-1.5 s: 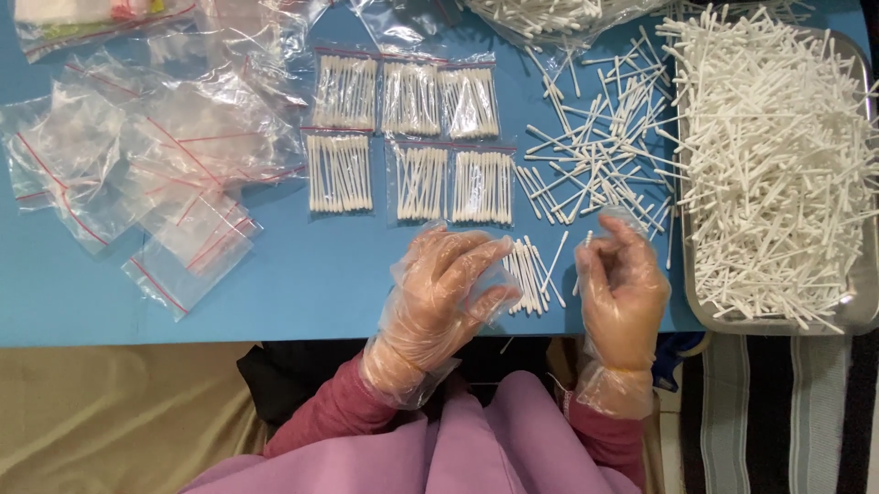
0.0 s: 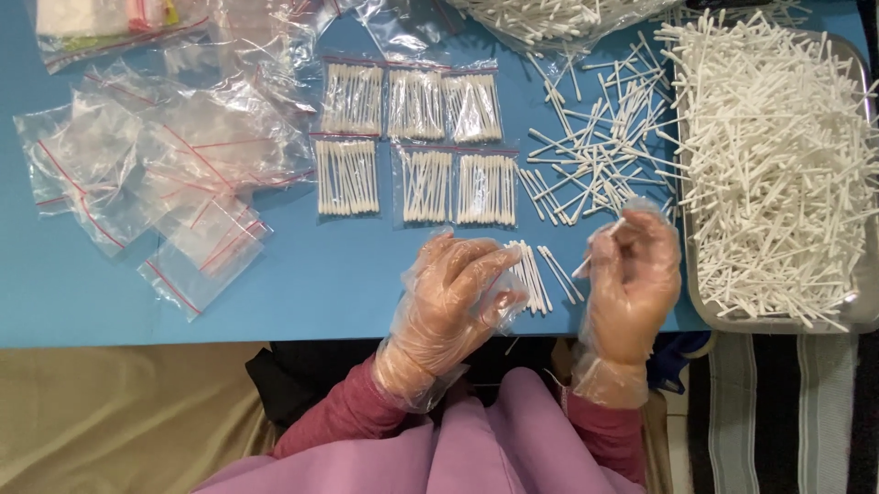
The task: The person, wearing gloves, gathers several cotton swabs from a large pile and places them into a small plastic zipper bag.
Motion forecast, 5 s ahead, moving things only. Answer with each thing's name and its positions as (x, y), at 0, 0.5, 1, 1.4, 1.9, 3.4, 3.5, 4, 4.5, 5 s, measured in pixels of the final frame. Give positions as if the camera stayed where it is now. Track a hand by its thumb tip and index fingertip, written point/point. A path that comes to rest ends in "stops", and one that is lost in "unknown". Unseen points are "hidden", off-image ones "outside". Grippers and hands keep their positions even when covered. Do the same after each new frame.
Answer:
small clear zipper bag: (500, 294) (502, 301) (481, 295) (495, 293) (497, 304) (487, 308) (487, 308) (493, 309) (507, 320) (491, 304)
white cotton swab: (564, 273) (564, 273) (562, 262) (607, 278) hidden hidden hidden hidden hidden hidden
white cotton swab: hidden hidden hidden hidden hidden hidden hidden (551, 269) (540, 319) hidden
white cotton swab: hidden hidden hidden hidden hidden hidden hidden (559, 258) (595, 272) (587, 258)
left hand: (521, 286)/(521, 248) (535, 306)/(519, 267) (512, 300)/(497, 258) (526, 301)/(511, 252) (531, 318)/(514, 267) (520, 303)/(508, 256) (521, 302)/(509, 257) (523, 304)/(510, 260) (532, 321)/(529, 274) (523, 304)/(513, 258)
right hand: (603, 230)/(623, 209) (571, 284)/(578, 272) (561, 267)/(565, 262) (609, 263)/(636, 244) (571, 292)/(579, 287) (532, 272)/(552, 276) (537, 269)/(553, 276) (565, 270)/(563, 263) (546, 322)/(557, 321) (575, 258)/(594, 261)

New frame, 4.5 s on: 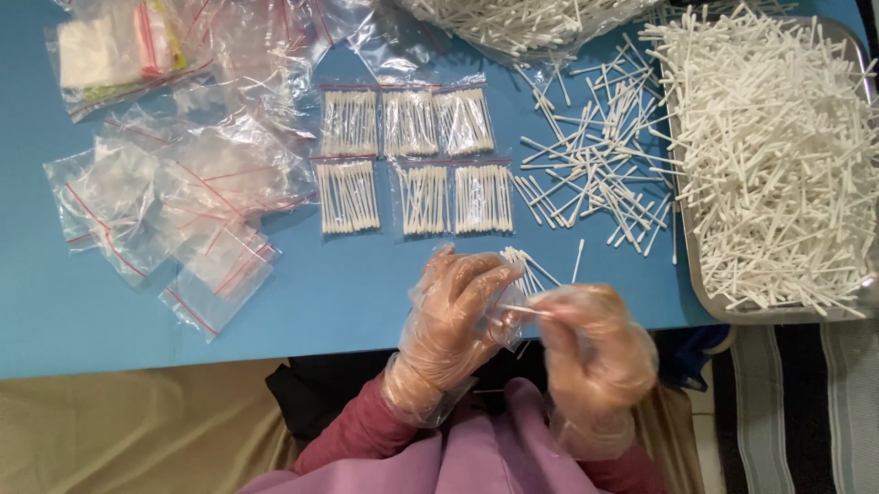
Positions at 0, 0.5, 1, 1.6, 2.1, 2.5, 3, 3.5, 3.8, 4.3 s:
small clear zipper bag: (500, 316) (483, 301) (491, 298) (502, 305) (474, 300) (489, 310) (480, 309) (469, 301) (477, 304) (500, 312)
white cotton swab: (577, 262) (580, 253) (591, 264) (510, 305) hidden hidden hidden hidden hidden hidden
white cotton swab: (544, 272) (544, 272) (544, 272) (544, 272) (552, 258) (600, 322) hidden hidden hidden hidden
white cotton swab: hidden (538, 276) (538, 276) (538, 276) (538, 276) (538, 276) (538, 276) (531, 262) (545, 253) (522, 306)
left hand: (525, 316)/(516, 270) (514, 299)/(499, 256) (515, 296)/(503, 256) (527, 306)/(511, 265) (501, 291)/(485, 249) (525, 310)/(505, 266) (516, 303)/(491, 260) (505, 293)/(476, 252) (512, 300)/(487, 255) (525, 312)/(516, 270)
right hand: (535, 314)/(544, 311) (569, 254)/(588, 256) (594, 244)/(607, 229) (555, 304)/(563, 287) (554, 260)/(557, 264) (618, 313)/(636, 310) (574, 268)/(573, 269) (539, 262)/(546, 269) (557, 259)/(553, 241) (518, 307)/(525, 307)

